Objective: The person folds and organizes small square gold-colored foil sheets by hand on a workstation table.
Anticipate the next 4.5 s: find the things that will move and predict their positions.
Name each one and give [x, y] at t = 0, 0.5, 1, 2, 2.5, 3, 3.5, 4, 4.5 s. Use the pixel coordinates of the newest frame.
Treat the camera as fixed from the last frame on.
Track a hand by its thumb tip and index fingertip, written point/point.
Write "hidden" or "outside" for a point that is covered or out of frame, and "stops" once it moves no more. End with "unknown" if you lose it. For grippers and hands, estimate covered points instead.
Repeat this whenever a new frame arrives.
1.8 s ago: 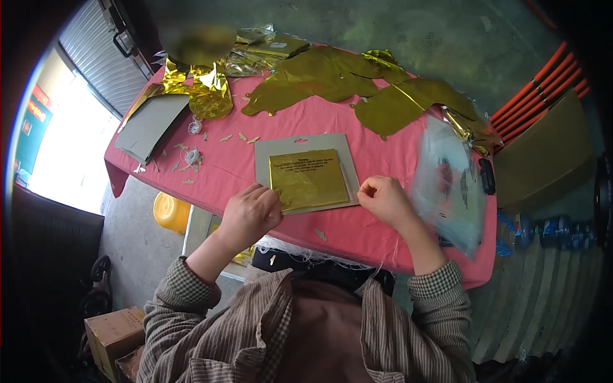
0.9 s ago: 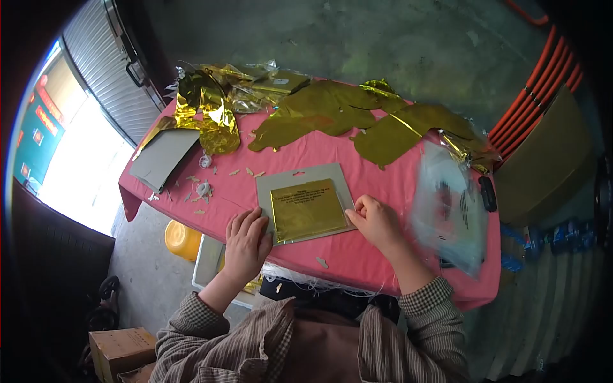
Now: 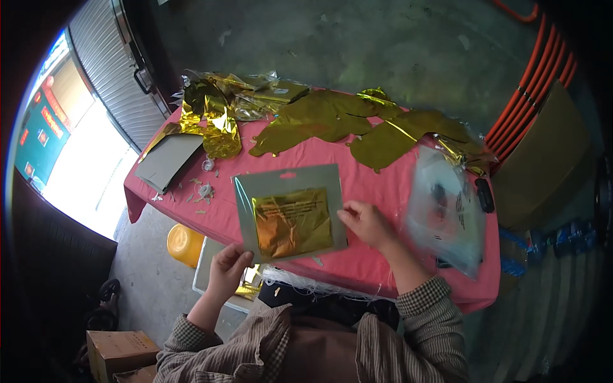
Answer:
packaged gold foil with grey card: [290, 214] [330, 172] [327, 186] [352, 155] [255, 203] [212, 292] [220, 263] hidden hidden
left hand: [248, 254]/[251, 255] [291, 193]/[290, 181] [287, 197]/[286, 191] [321, 190]/[327, 186] [215, 223]/[226, 213] [198, 300]/[199, 301] [210, 269]/[210, 272] [223, 261]/[229, 265] [220, 251]/[223, 254]
right hand: [340, 213]/[345, 213] [371, 188]/[370, 185] [359, 199]/[359, 184] [382, 182]/[381, 180] [372, 189]/[366, 192] [356, 198]/[353, 201] [357, 200]/[353, 202] [356, 198]/[352, 200] [348, 203]/[345, 203]

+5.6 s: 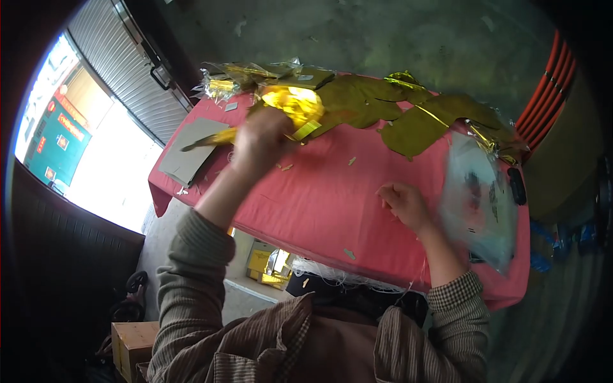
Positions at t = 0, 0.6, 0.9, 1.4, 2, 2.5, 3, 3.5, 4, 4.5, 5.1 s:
gold foil letter A balloon: [292, 110] [366, 160] [356, 146] [375, 152] [372, 156] [378, 168] [361, 153] [359, 166] [359, 173] [340, 186] [354, 175]
crinkled gold foil balloon: [254, 120] [321, 157] [234, 93] [187, 104] [330, 136] [324, 169] [212, 80] [224, 127] stops
left hand: [295, 139]/[288, 134] [320, 134]/[324, 142] [165, 101]/[166, 100] [117, 40]/[126, 32] [381, 210]/[397, 183] [291, 170]/[289, 159] [188, 87]/[184, 88] [309, 163]/[309, 136] [306, 198]/[309, 165] [234, 168]/[238, 140] [327, 211]/[336, 186]
right hand: [381, 191]/[378, 195] [401, 173]/[396, 177] [417, 169]/[414, 174] [412, 175]/[416, 172] [404, 181]/[407, 168] [407, 187]/[406, 179] [405, 194]/[403, 186] [402, 212]/[401, 189] [440, 161]/[439, 151] [416, 214]/[411, 205] [427, 293]/[428, 285]

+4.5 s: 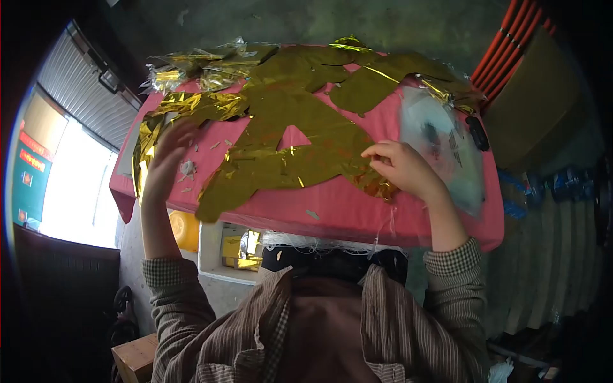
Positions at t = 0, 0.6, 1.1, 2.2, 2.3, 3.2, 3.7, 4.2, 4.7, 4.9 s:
gold foil letter A balloon: [292, 148] [305, 137] [306, 136] [305, 145] [302, 145] [307, 136] [302, 125] [309, 130] [301, 136] [294, 141]
left hand: [185, 149]/[186, 121] [284, 177]/[289, 151] [287, 177]/[289, 150] [278, 189]/[289, 160] [278, 189]/[289, 159] [290, 176]/[302, 149] [254, 115]/[256, 110] [263, 104]/[262, 101] [262, 68]/[258, 72] [268, 50]/[262, 51]
right hand: [373, 165]/[368, 158] [401, 244]/[401, 235] [421, 258]/[425, 250] [396, 185]/[400, 171] [390, 163]/[396, 153] [446, 275]/[444, 269] [362, 190]/[357, 173] [320, 156]/[324, 128] unknown

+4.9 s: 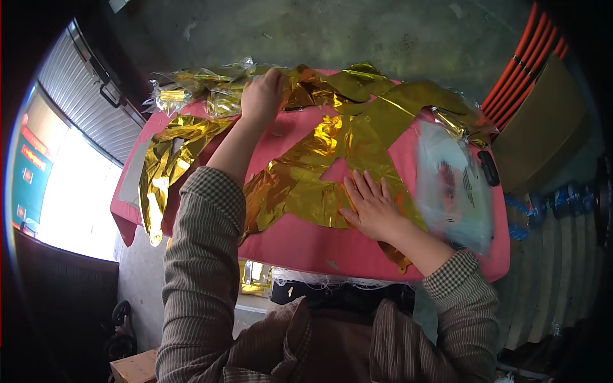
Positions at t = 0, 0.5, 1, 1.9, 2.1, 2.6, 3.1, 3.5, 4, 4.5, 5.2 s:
flat gold foil balloon: [311, 88] [329, 113] [331, 146] [313, 147] [285, 141] [249, 102] [241, 81] [260, 78] [292, 137] [298, 144] [331, 66]
flat gold foil balloon: hidden [343, 143] [337, 183] [336, 169] [341, 160] [341, 179] [368, 194] [395, 204] [367, 224] [365, 223] [348, 200]
left hand: [284, 80]/[277, 80] [328, 164]/[325, 159] [335, 219]/[326, 214] [273, 156]/[268, 164] [248, 124]/[252, 127] [146, 79]/[155, 76] [146, 58]/[144, 52] [175, 42]/[169, 44] [277, 122]/[277, 117] [271, 153]/[267, 132] [306, 64]/[277, 45]

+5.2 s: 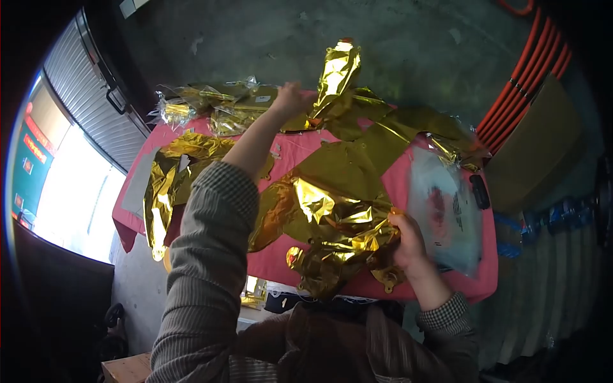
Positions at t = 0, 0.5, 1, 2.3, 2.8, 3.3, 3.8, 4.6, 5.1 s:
flat gold foil balloon: [330, 91] [332, 114] stops
flat gold foil balloon: [340, 225] [334, 208] [326, 211] [315, 232] [311, 222] stops
left hand: [307, 90]/[280, 69] [283, 237]/[287, 210] [297, 265]/[305, 252] [279, 257]/[279, 229] [269, 257]/[272, 230] [260, 258]/[266, 233] [270, 242]/[276, 221] [308, 186]/[311, 177] [307, 187]/[310, 177]
right hand: [392, 214]/[386, 212] [373, 207]/[372, 204] [341, 219]/[342, 201] [300, 217]/[306, 186] [292, 214]/[301, 182] unknown

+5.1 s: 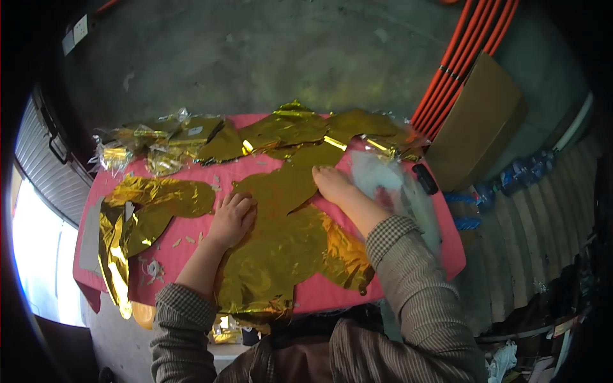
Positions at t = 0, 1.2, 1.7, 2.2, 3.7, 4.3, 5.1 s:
long gold foil balloon: [345, 136] [337, 136] [334, 139] [334, 140] [431, 62] [424, 113] [334, 155]
right hand: [320, 181]/[314, 168] [302, 188]/[302, 182] [303, 180]/[312, 179] [301, 181]/[303, 176] [496, 55]/[494, 54] [472, 23]/[450, 5] [382, 86]/[387, 99]

